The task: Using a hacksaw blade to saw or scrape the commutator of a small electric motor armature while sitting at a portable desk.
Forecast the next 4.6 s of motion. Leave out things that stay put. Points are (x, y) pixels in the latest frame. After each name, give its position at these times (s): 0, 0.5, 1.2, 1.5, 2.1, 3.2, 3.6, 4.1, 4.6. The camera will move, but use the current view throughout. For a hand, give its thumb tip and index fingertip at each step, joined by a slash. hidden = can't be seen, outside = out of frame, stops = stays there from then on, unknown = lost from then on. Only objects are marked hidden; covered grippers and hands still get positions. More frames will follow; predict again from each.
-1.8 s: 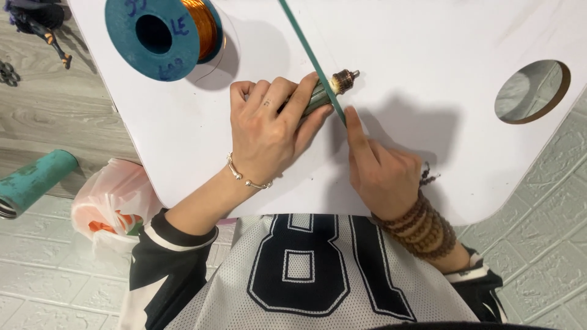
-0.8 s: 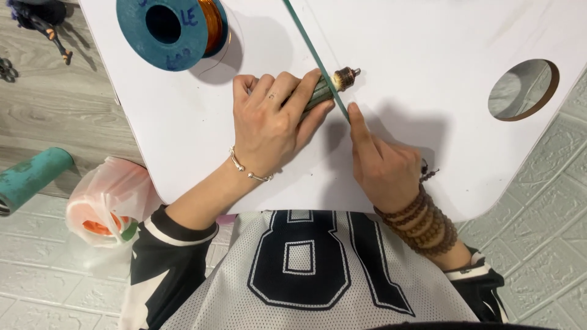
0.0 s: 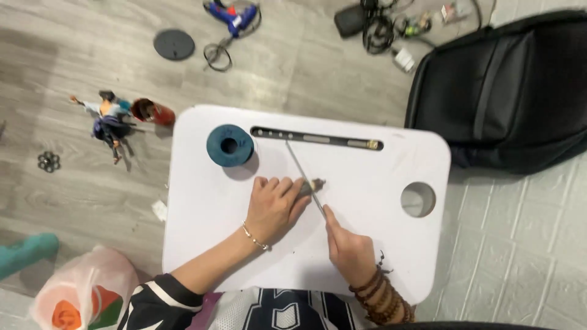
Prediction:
green hacksaw blade: (310, 185) (309, 187) (306, 177) (311, 195) (295, 178) (295, 177) (295, 176) (294, 177) (297, 184)
right hand: (329, 226)/(327, 204) (329, 224)/(326, 201) (325, 210)/(316, 190) (333, 226)/(323, 205) (326, 211)/(313, 191) (327, 208)/(311, 188) (326, 208)/(310, 187) (323, 210)/(309, 190) (327, 219)/(311, 198)

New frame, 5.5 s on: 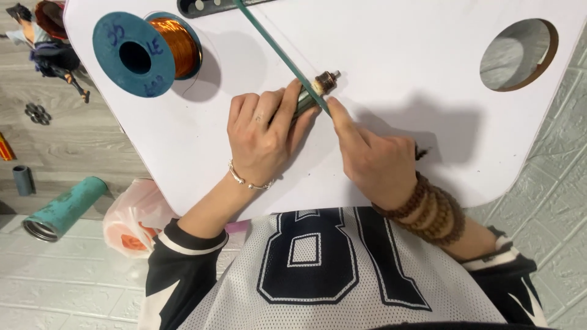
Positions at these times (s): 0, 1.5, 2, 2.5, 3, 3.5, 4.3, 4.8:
green hacksaw blade: (303, 80) (312, 90) (325, 89) (341, 62) (459, 64) (421, 77) (347, 126) (367, 93)
small motor armature: (306, 97) (308, 100) (314, 99) (298, 76) (296, 80) (270, 91) (210, 88) (201, 93)
left hand: (316, 106)/(300, 80) (318, 107)/(302, 82) (322, 110)/(307, 81) (310, 83)/(290, 54) (310, 88)/(291, 57) (278, 96)/(263, 71) (228, 87)/(197, 68) (220, 89)/(190, 75)
right hand: (350, 122)/(323, 94) (353, 136)/(333, 110) (359, 136)/(345, 108) (362, 115)/(355, 80) (466, 94)/(453, 89) (456, 92)/(447, 93) (372, 134)/(367, 132) (383, 109)/(383, 108)

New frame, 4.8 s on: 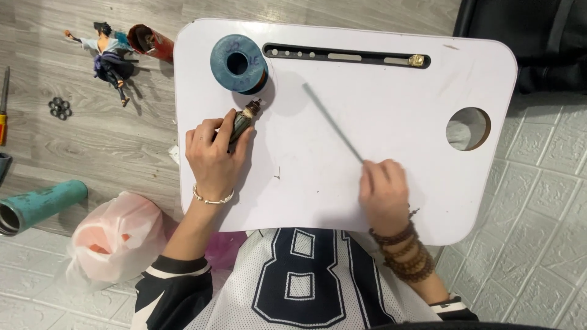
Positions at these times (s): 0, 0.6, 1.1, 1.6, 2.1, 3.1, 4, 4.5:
green hacksaw blade: (354, 152) (346, 155) (341, 147) (329, 149) (336, 150) (342, 134) (355, 145) (317, 142)
small motor armature: (239, 125) (247, 124) (252, 126) (251, 128) (253, 129) (249, 127) stops
left hand: (255, 125)/(235, 110) (263, 127)/(243, 113) (260, 132)/(245, 113) (265, 133)/(246, 119) (268, 129)/(249, 115) (264, 129)/(244, 115) stops
right hand: (365, 165)/(364, 165) (360, 168)/(359, 160) (350, 161)/(348, 141) (330, 153)/(332, 149) (344, 155)/(343, 152) (347, 145)/(337, 130) (359, 148)/(353, 118) (317, 149)/(308, 123)

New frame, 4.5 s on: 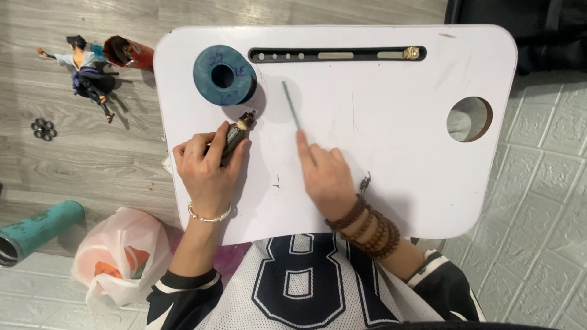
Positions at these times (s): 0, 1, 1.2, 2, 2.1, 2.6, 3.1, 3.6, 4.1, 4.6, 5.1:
green hacksaw blade: (306, 147) (347, 143) (375, 144) (389, 142) (374, 144) (379, 149) (355, 142) (359, 147) (333, 145) (371, 154) (412, 159)
right hand: (306, 153)/(295, 128) (344, 142)/(345, 114) (374, 142)/(376, 113) (388, 140)/(390, 111) (372, 145)/(374, 118) (384, 146)/(387, 121) (356, 137)/(358, 114) (361, 141)/(364, 118) (332, 137)/(331, 117) (373, 149)/(372, 129) (412, 154)/(409, 142)

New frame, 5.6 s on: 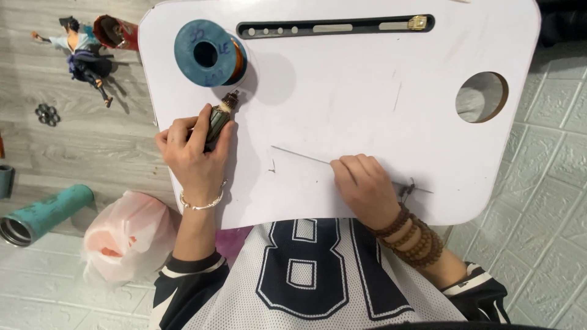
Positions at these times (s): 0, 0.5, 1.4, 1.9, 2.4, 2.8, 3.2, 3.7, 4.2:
green hacksaw blade: (349, 169) (420, 103) (437, 81) (398, 147) (445, 108) (422, 139) (449, 107) (463, 84) (390, 126)
small motor armature: (218, 120) (219, 119) (217, 119) (211, 125) stops
left hand: (235, 117)/(211, 104) (236, 115)/(212, 103) (232, 121)/(208, 102) (228, 122)/(203, 109) stops
right hand: (336, 164)/(330, 161) (415, 99)/(412, 97) (434, 77)/(430, 72) (385, 140)/(376, 141) (441, 97)/(435, 96) (408, 133)/(403, 134) (434, 103)/(425, 107) (459, 80)/(457, 80) (392, 126)/(382, 112)

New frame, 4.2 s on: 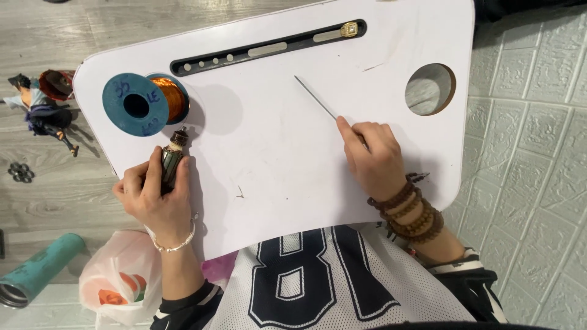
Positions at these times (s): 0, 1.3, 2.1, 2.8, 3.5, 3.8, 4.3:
green hacksaw blade: (347, 128) (421, 88) (439, 74) (425, 83) (467, 25) (425, 89) (432, 82)
right hand: (349, 128)/(336, 116) (404, 87)/(395, 81) (426, 70)/(407, 59) (400, 80)/(388, 72) (463, 20)/(435, 18) (408, 78)/(383, 71) (425, 77)/(402, 63)

